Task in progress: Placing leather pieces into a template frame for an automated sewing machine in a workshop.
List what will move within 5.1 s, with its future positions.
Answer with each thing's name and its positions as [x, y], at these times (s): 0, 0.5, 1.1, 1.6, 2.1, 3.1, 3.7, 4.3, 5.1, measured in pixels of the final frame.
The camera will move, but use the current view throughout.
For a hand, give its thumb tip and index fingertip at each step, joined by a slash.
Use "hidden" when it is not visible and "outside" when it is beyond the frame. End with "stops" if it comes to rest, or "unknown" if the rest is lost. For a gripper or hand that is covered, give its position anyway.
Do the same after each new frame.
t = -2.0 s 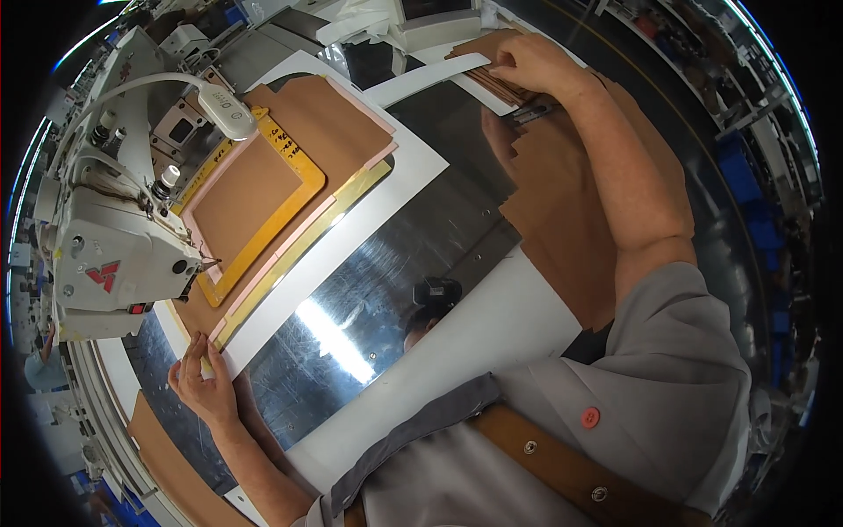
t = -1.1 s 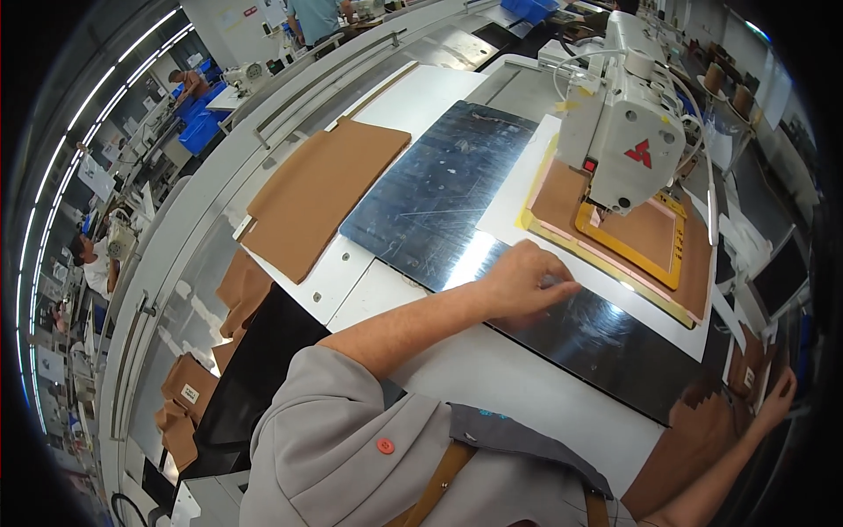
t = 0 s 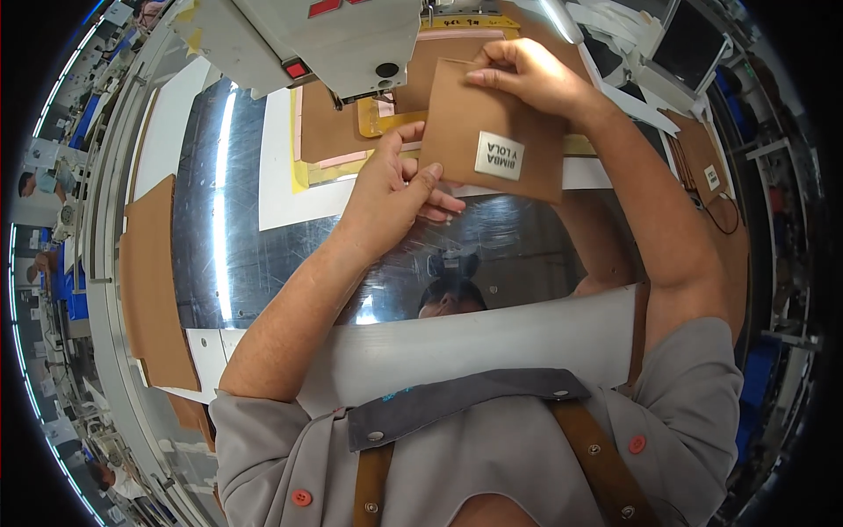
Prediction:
small brown leather patch with white label: [495, 132] [463, 81] [452, 80] [454, 81] [439, 83] [432, 88] [433, 87] [451, 86] [450, 81]
left hand: [442, 163]/[424, 135] [433, 175]/[429, 150] [417, 164]/[385, 118] [423, 157]/[399, 109] [415, 153]/[385, 117] [409, 151]/[388, 111] [417, 155]/[386, 117] [433, 157]/[404, 114] [451, 167]/[421, 118]
right hand: [464, 83]/[472, 84] [415, 41]/[425, 35] [410, 44]/[413, 40] [404, 51]/[411, 44] [399, 40]/[396, 36] [400, 55]/[404, 51] [394, 61]/[400, 54] [408, 90]/[403, 49] [407, 113]/[402, 54]

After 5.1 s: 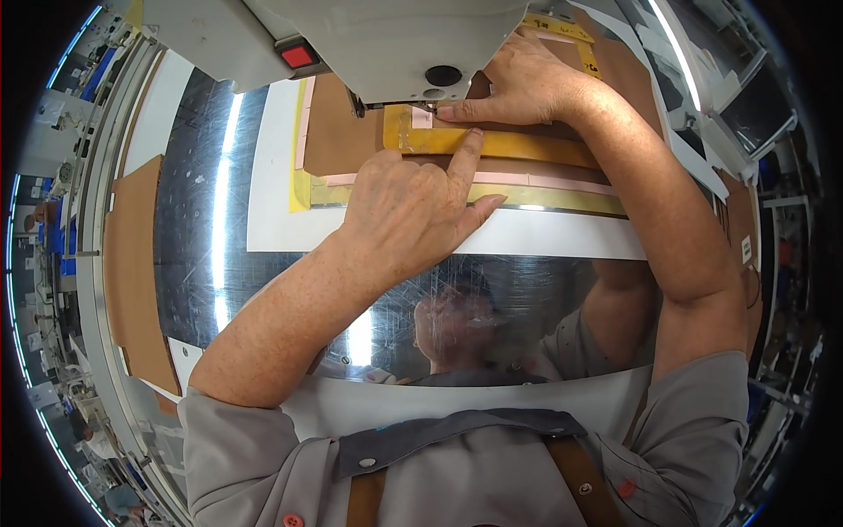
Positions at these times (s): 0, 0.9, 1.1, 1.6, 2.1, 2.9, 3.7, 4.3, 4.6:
small brown leather patch with white label: [507, 92] [513, 90] [514, 86] [513, 84] [512, 88] [513, 120] [514, 152] [514, 182] [514, 194]
left hand: [493, 203]/[465, 134] [497, 196]/[459, 130] [497, 194]/[457, 128] [504, 192]/[457, 125] [505, 199]/[456, 131] [491, 243]/[478, 164] [483, 295]/[475, 209] [482, 333]/[472, 250] [476, 334]/[470, 265]
right hand: [446, 121]/[449, 45] [454, 111]/[453, 45] [453, 111]/[451, 45] [450, 109]/[450, 43] [452, 107]/[454, 45] [459, 113]/[448, 66] [464, 137]/[453, 99] [461, 177]/[468, 136] [464, 198]/[459, 144]

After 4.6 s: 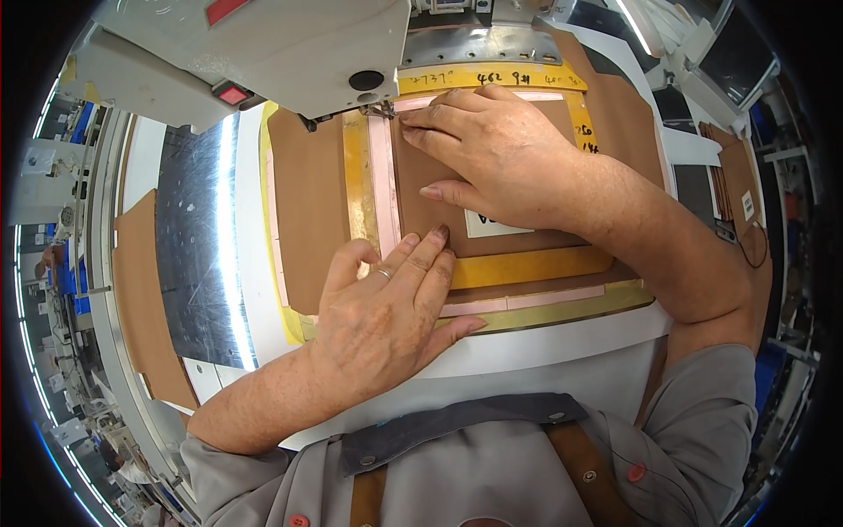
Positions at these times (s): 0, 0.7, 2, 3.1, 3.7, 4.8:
left hand: [463, 322]/[445, 255] [434, 206]/[412, 173] [535, 162]/[530, 131] [533, 104]/[520, 96] [537, 109]/[528, 98] [542, 189]/[553, 126]
right hand: [433, 189]/[422, 137] [502, 175]/[508, 127] [553, 103]/[564, 97] [546, 107]/[560, 107] [562, 100]/[569, 99] [580, 128]/[581, 121]

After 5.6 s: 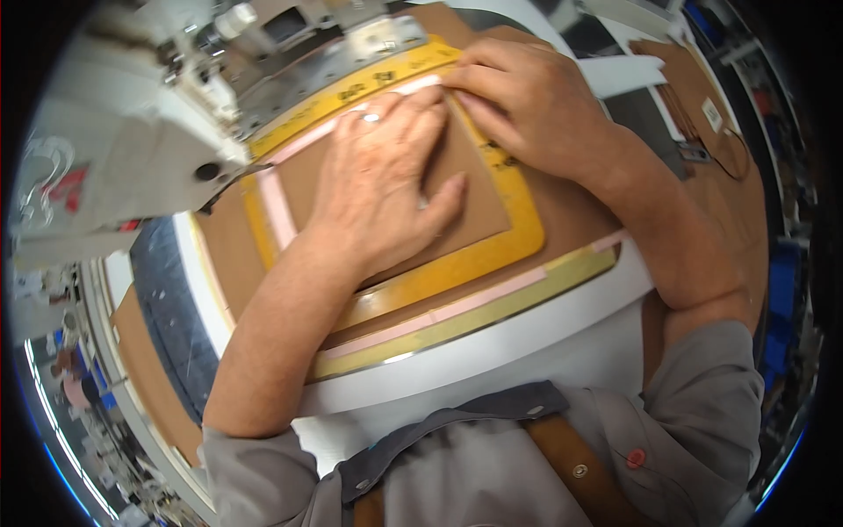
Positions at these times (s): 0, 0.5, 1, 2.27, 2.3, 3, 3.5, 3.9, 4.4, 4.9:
small brown leather patch with white label: [389, 182] [400, 173] [400, 178] [365, 199] [363, 202] [343, 208] [335, 213] [316, 222] [338, 211] [334, 219]
left hand: [461, 179]/[453, 107] [474, 185]/[446, 121] [431, 219]/[367, 152] [362, 250]/[313, 185] [359, 252]/[312, 188] [339, 252]/[282, 177] [342, 242]/[294, 163] [329, 246]/[285, 166] [354, 236]/[298, 156] [356, 235]/[293, 163]
right hand: [477, 100]/[473, 86] [477, 108]/[455, 84] [472, 136]/[446, 97] [433, 176]/[410, 127] [431, 177]/[410, 128] [398, 194]/[383, 142] [391, 201]/[399, 149] [382, 214]/[384, 157] [409, 209]/[406, 145] [408, 211]/[399, 146]

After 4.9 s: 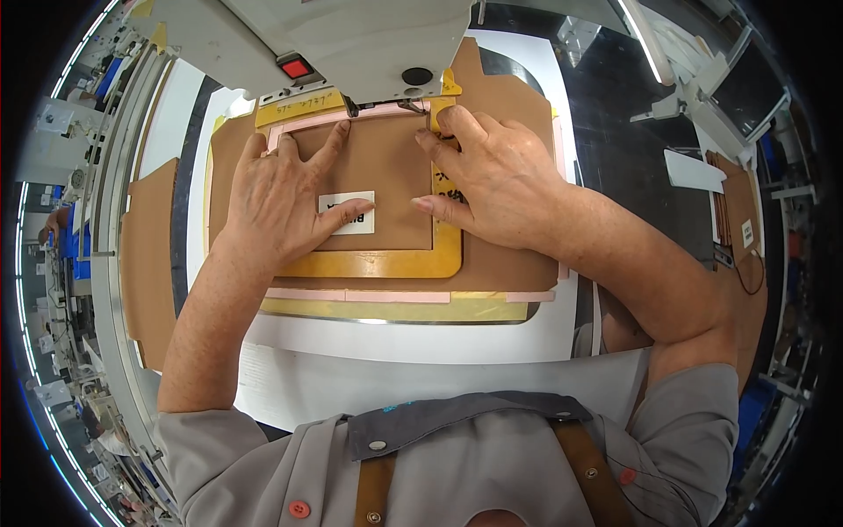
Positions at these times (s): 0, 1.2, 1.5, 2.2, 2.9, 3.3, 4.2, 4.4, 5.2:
small brown leather patch with white label: [356, 182] [306, 184] [299, 187] [288, 177] [282, 154] [284, 139] [282, 112] [279, 106] [409, 71]
left hand: [370, 204]/[340, 121] [366, 191]/[373, 132] [360, 197]/[370, 133] [354, 188]/[358, 137] [344, 233]/[355, 189] [347, 213]/[352, 170] [335, 170]/[336, 129] [326, 152]/[329, 122] [317, 247]/[310, 215]
right hand: [422, 199]/[436, 141] [381, 202]/[400, 156] [379, 203]/[401, 155] [372, 189]/[382, 132] [380, 154]/[381, 99] [378, 138]/[384, 86] [379, 97]/[388, 55] [378, 89]/[389, 50] [406, 88]/[413, 63]

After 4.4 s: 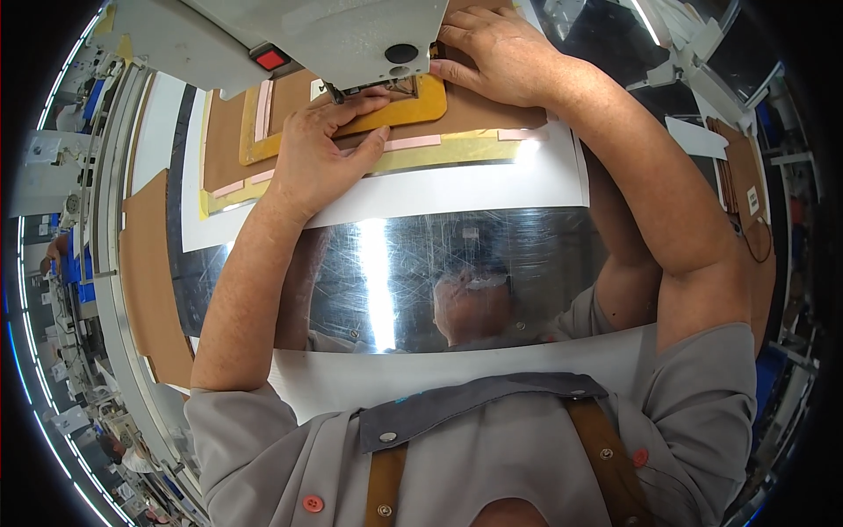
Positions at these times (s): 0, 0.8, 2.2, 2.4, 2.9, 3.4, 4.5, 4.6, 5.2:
small brown leather patch with white label: [337, 79] [487, 49] [487, 49] [487, 49] [487, 49] [487, 49] [493, 50] stops
large brown leather panel: [360, 83] [360, 83] [360, 83] [360, 83] [360, 83] [481, 64] [464, 54] stops
left hand: [383, 130]/[381, 100] [382, 233]/[371, 200] [365, 300]/[344, 273] [366, 301]/[346, 274] [321, 220]/[312, 210] [361, 140]/[321, 106] [330, 129]/[327, 138] stops
right hand: [433, 66]/[434, 27] [458, 66]/[458, 40] [533, 292]/[532, 243] [533, 292]/[533, 243] [535, 296]/[535, 245] [639, 186]/[648, 142] [625, 115]/[623, 111] stops

